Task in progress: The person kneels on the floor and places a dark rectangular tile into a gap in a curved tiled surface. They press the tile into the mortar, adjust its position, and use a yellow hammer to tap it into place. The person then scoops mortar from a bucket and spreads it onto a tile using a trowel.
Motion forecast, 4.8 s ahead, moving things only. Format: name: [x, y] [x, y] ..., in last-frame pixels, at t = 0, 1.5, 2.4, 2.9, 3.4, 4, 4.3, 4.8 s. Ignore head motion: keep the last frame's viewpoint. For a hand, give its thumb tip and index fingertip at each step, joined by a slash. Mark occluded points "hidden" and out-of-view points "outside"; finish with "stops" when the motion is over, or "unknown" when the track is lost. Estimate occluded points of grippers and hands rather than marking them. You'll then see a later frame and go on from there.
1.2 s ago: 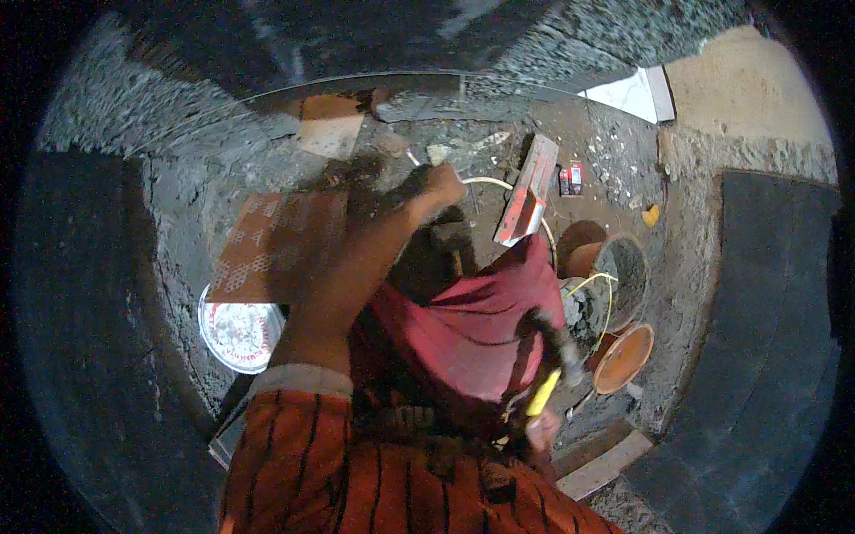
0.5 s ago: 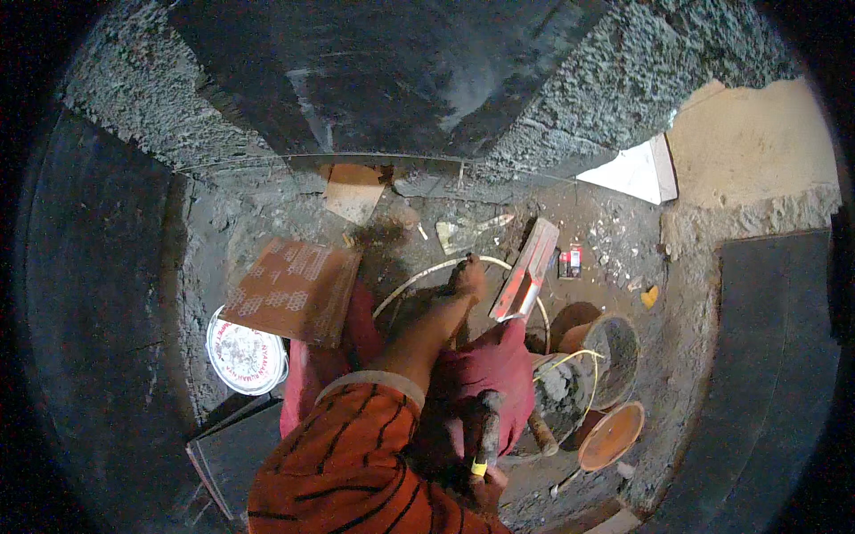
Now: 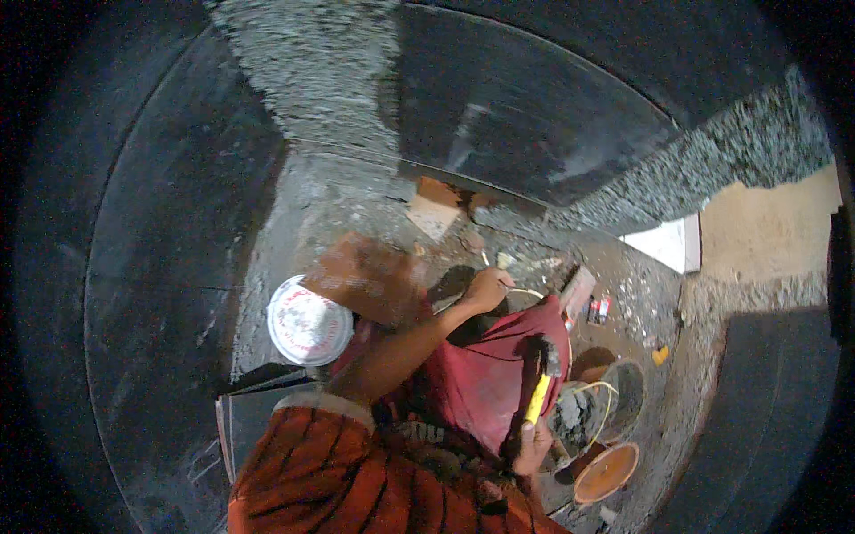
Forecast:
yellow-handled hammer: [534, 407] [363, 242] [341, 179] [346, 173] [338, 170] [328, 174] [325, 174] [333, 168]
small metal nail: [514, 280] [332, 149] [325, 141] [319, 140] stops
left hand: [501, 285]/[505, 283] [325, 154]/[331, 148] [319, 145]/[329, 140] [311, 146]/[321, 140] [312, 141]/[320, 143] [309, 140]/[314, 147] stops
right hand: [527, 426]/[520, 419] [394, 256]/[415, 240] [370, 187]/[398, 168] [374, 181]/[407, 164] [367, 180]/[397, 158] [360, 183]/[387, 159] [352, 185]/[386, 169] [358, 183]/[387, 161]

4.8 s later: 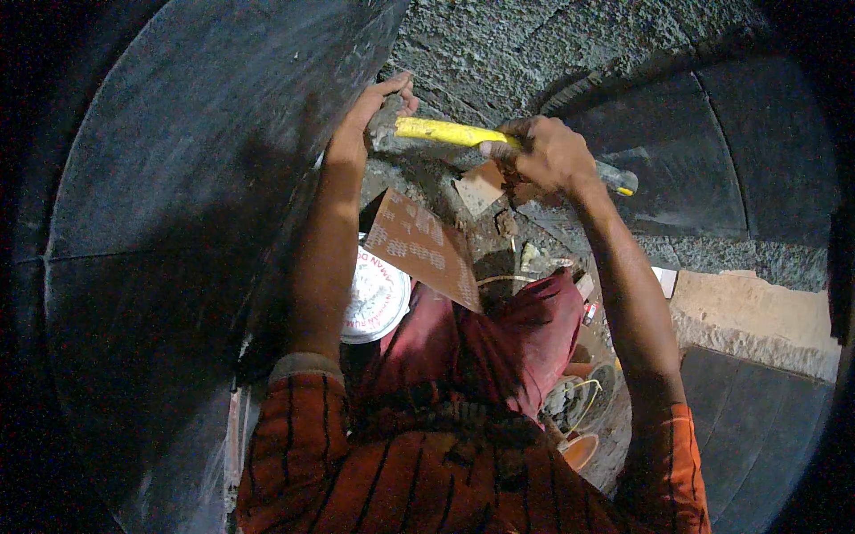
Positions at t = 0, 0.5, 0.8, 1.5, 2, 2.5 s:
yellow-handled hammer: [494, 139] [499, 136] [495, 138] [510, 203] [505, 265] [511, 297]
brown-backed rectangular tile: [425, 248] [425, 248] [425, 248] [425, 248] [432, 249] [481, 276]
left hand: [401, 78]/[402, 87] [407, 78]/[409, 84] [400, 75]/[403, 85] [388, 122]/[395, 121] [380, 213]/[375, 214] [388, 203]/[388, 205]
right hand: [487, 157]/[508, 141] [485, 155]/[507, 145] [484, 160]/[518, 149] [506, 218]/[525, 204] [493, 277]/[500, 272] [460, 305]/[463, 278]

